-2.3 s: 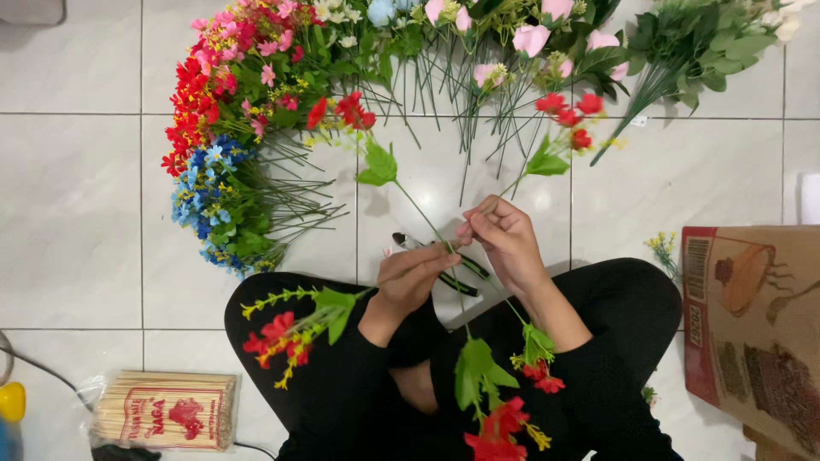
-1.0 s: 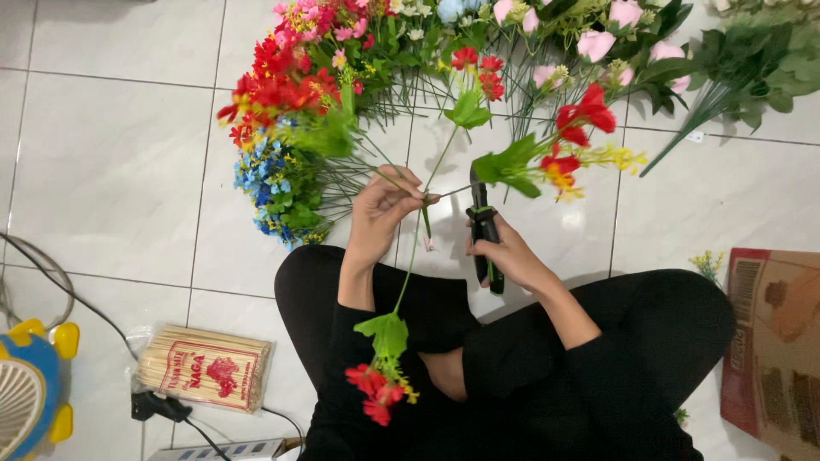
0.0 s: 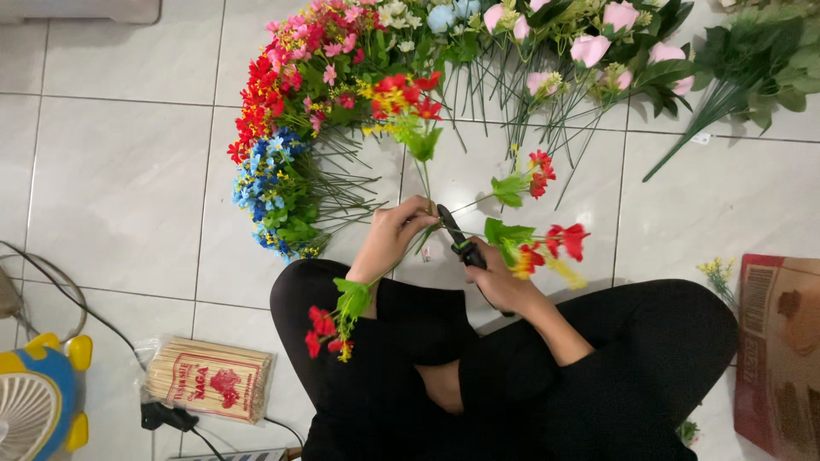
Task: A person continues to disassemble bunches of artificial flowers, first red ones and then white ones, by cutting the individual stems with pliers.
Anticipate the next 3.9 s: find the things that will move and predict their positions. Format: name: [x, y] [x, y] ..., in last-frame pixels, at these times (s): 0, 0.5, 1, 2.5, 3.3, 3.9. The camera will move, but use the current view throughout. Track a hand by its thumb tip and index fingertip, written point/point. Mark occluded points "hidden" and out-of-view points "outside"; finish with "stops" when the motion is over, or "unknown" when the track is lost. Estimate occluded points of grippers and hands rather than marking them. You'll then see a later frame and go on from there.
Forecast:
red artificial flower bunch: [436, 211] [442, 200] [428, 182] [402, 155] [449, 169] [439, 158]
left hand: [437, 227]/[437, 223] [443, 223]/[441, 221] [432, 205]/[432, 198] [426, 199]/[423, 182] [450, 217]/[459, 194] [447, 220]/[443, 198]
right hand: [462, 282]/[462, 267] [465, 271]/[467, 264] [468, 275]/[461, 246] [467, 276]/[451, 251] [472, 268]/[467, 248] [461, 263]/[460, 261]

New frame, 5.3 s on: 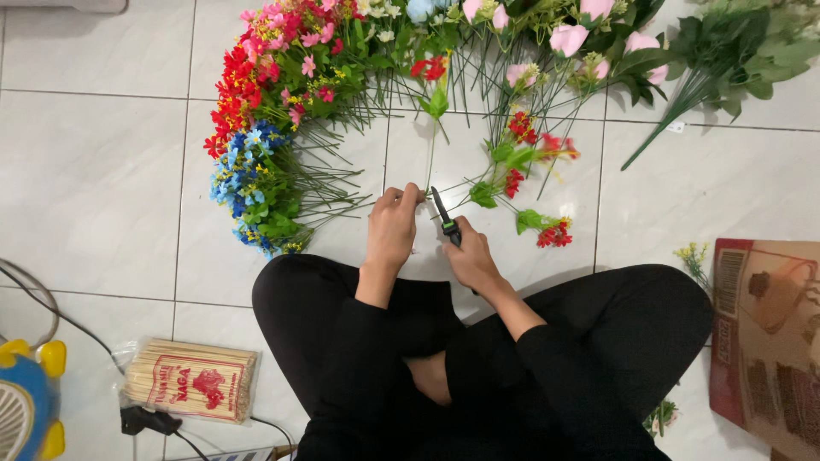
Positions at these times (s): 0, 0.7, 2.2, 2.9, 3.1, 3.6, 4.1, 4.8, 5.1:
red artificial flower bunch: [455, 147] [500, 160] [527, 179] [527, 179] [527, 179] [527, 179] [513, 169] [470, 140] [419, 141]
black and green pliers: [448, 225] [445, 230] [452, 240] [455, 251] stops
green stem base with tag: hidden [412, 193] [423, 227] [733, 374] [718, 396] hidden hidden hidden hidden
left hand: [416, 204]/[419, 206] [405, 200]/[398, 197] [422, 230]/[419, 216] [590, 388]/[629, 357] [513, 309]/[526, 278] [468, 226]/[468, 187] [467, 209]/[465, 204] [455, 206]/[459, 209] [424, 214]/[437, 208]
right hand: [450, 255]/[450, 246] [449, 260]/[433, 224] [448, 262]/[458, 240] [742, 377]/[719, 343] [727, 397]/[718, 383] [617, 221]/[616, 204] [525, 214]/[519, 213] [558, 171]/[550, 188] [534, 171]/[526, 185]

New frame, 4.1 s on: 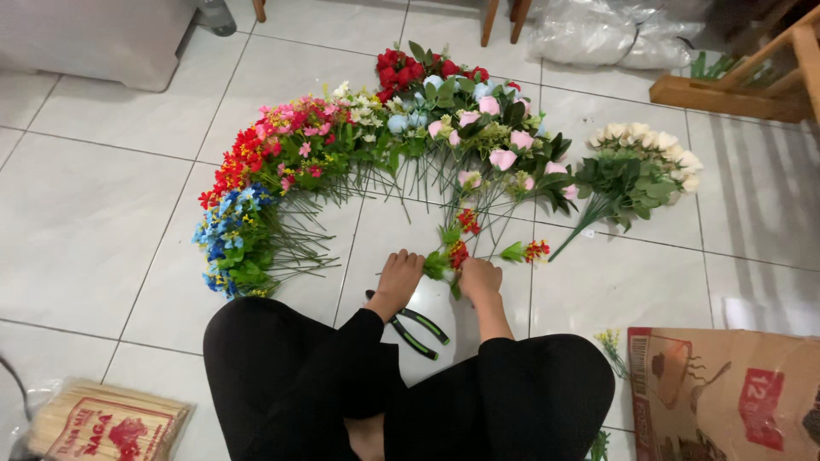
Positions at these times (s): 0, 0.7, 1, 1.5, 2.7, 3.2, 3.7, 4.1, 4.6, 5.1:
red artificial flower bunch: [461, 250] [424, 216] [383, 211] [358, 217] [372, 220] [278, 145] [265, 163] stops
left hand: [419, 279]/[418, 274] [407, 268]/[411, 272] [380, 270]/[391, 267] [380, 268]/[386, 257] [385, 275]/[388, 280] [262, 223]/[233, 201] [292, 212]/[270, 193] [302, 219]/[285, 199] [312, 220]/[299, 203] [308, 227]/[300, 210]
right hand: [469, 288]/[465, 287] [492, 249]/[488, 265] [477, 251]/[470, 262] [493, 259]/[489, 264] [373, 268]/[381, 257] [290, 194]/[291, 189] [303, 206]/[303, 191] [360, 210]/[358, 199] [569, 224]/[580, 237] [565, 227]/[564, 232]

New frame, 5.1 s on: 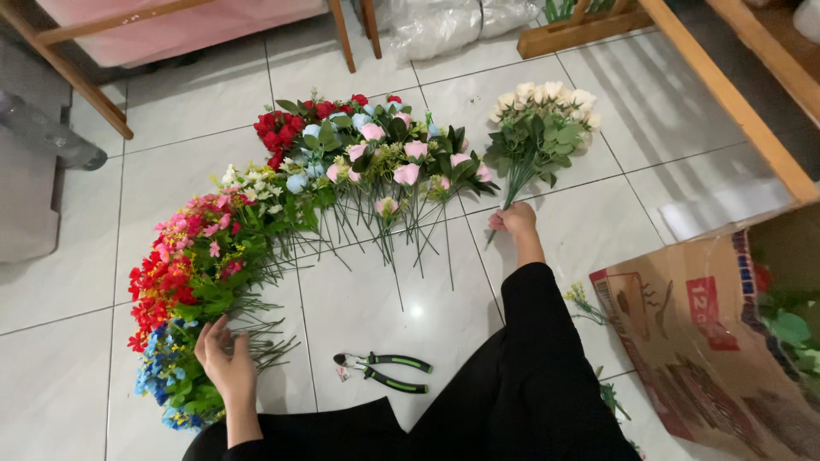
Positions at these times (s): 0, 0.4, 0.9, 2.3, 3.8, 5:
cream-white artificial rose bunch: [538, 132] [535, 71] [342, 188] [331, 249] [305, 261] [265, 268]
left hand: [242, 339]/[228, 325] [287, 343]/[277, 322] [355, 321]/[322, 284] [348, 324]/[345, 311] [324, 349]/[335, 339] [317, 341]/[321, 348]
right hand: [496, 215]/[498, 219] [450, 221]/[464, 208] [363, 309]/[364, 306] [364, 322]/[365, 304] [360, 311]/[360, 301] [362, 343]/[351, 314]

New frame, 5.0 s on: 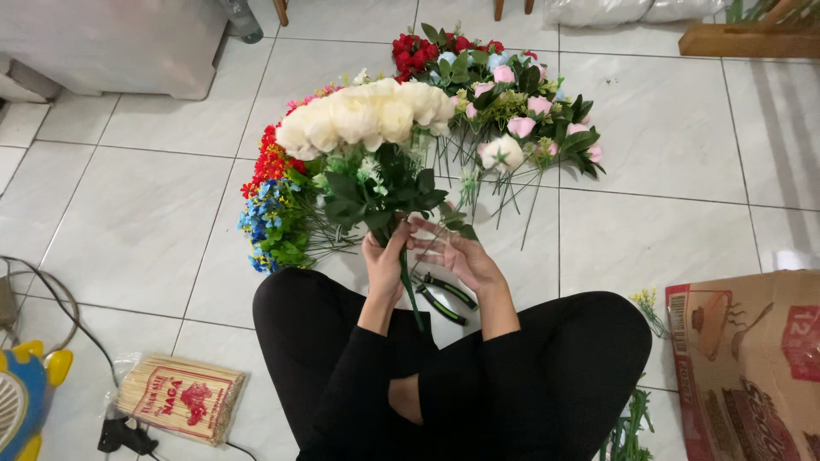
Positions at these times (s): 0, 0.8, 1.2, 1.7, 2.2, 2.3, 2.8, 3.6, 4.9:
cream-white artificial rose bunch: [375, 160] [360, 194] [380, 195] [361, 183] [366, 186] [363, 186] [330, 200] [382, 201] [316, 195]
left hand: [406, 230]/[406, 238] [393, 247]/[404, 263] [405, 255]/[419, 280] [405, 238]/[419, 251] [422, 238]/[404, 228] [416, 233]/[393, 227] [403, 237]/[398, 246] [460, 262]/[455, 260] [381, 234]/[392, 222]
right hand: [442, 247]/[439, 222] [460, 217]/[452, 214] [505, 207]/[495, 205] [469, 215]/[489, 209] [419, 234]/[425, 232] [420, 231]/[420, 235] [425, 230]/[416, 230] [478, 215]/[469, 216] [498, 212]/[503, 216]

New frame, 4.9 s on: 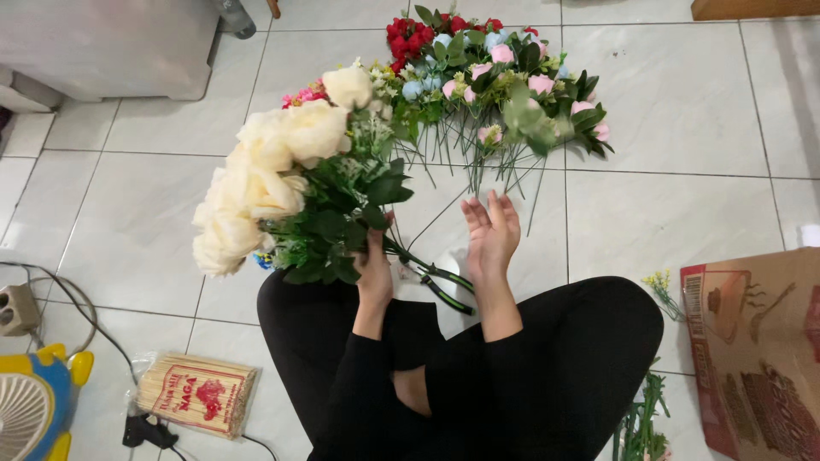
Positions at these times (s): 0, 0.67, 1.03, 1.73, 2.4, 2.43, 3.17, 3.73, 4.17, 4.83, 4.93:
cream-white artificial rose bunch: [307, 192] [356, 202] [348, 212] [359, 245] [251, 261] [250, 261] [365, 256] [354, 219] [340, 221] [310, 172] [331, 172]
left hand: [376, 229]/[387, 216] [410, 263]/[407, 246] [418, 268]/[416, 257] [393, 249]/[392, 241] [326, 225]/[333, 225] [326, 226]/[335, 223] [372, 269]/[366, 263] [429, 261]/[433, 245] [422, 243]/[419, 240] [374, 221]/[379, 219] [391, 231]/[394, 225]
right hand: [494, 201]/[500, 205] [427, 227]/[427, 220] [477, 201]/[470, 202] [512, 201]/[503, 198] [486, 207]/[485, 205] [484, 207]/[482, 206] [435, 231]/[435, 215] [476, 205]/[470, 199] [454, 211]/[444, 209] [418, 238]/[419, 244] [409, 230]/[408, 223]

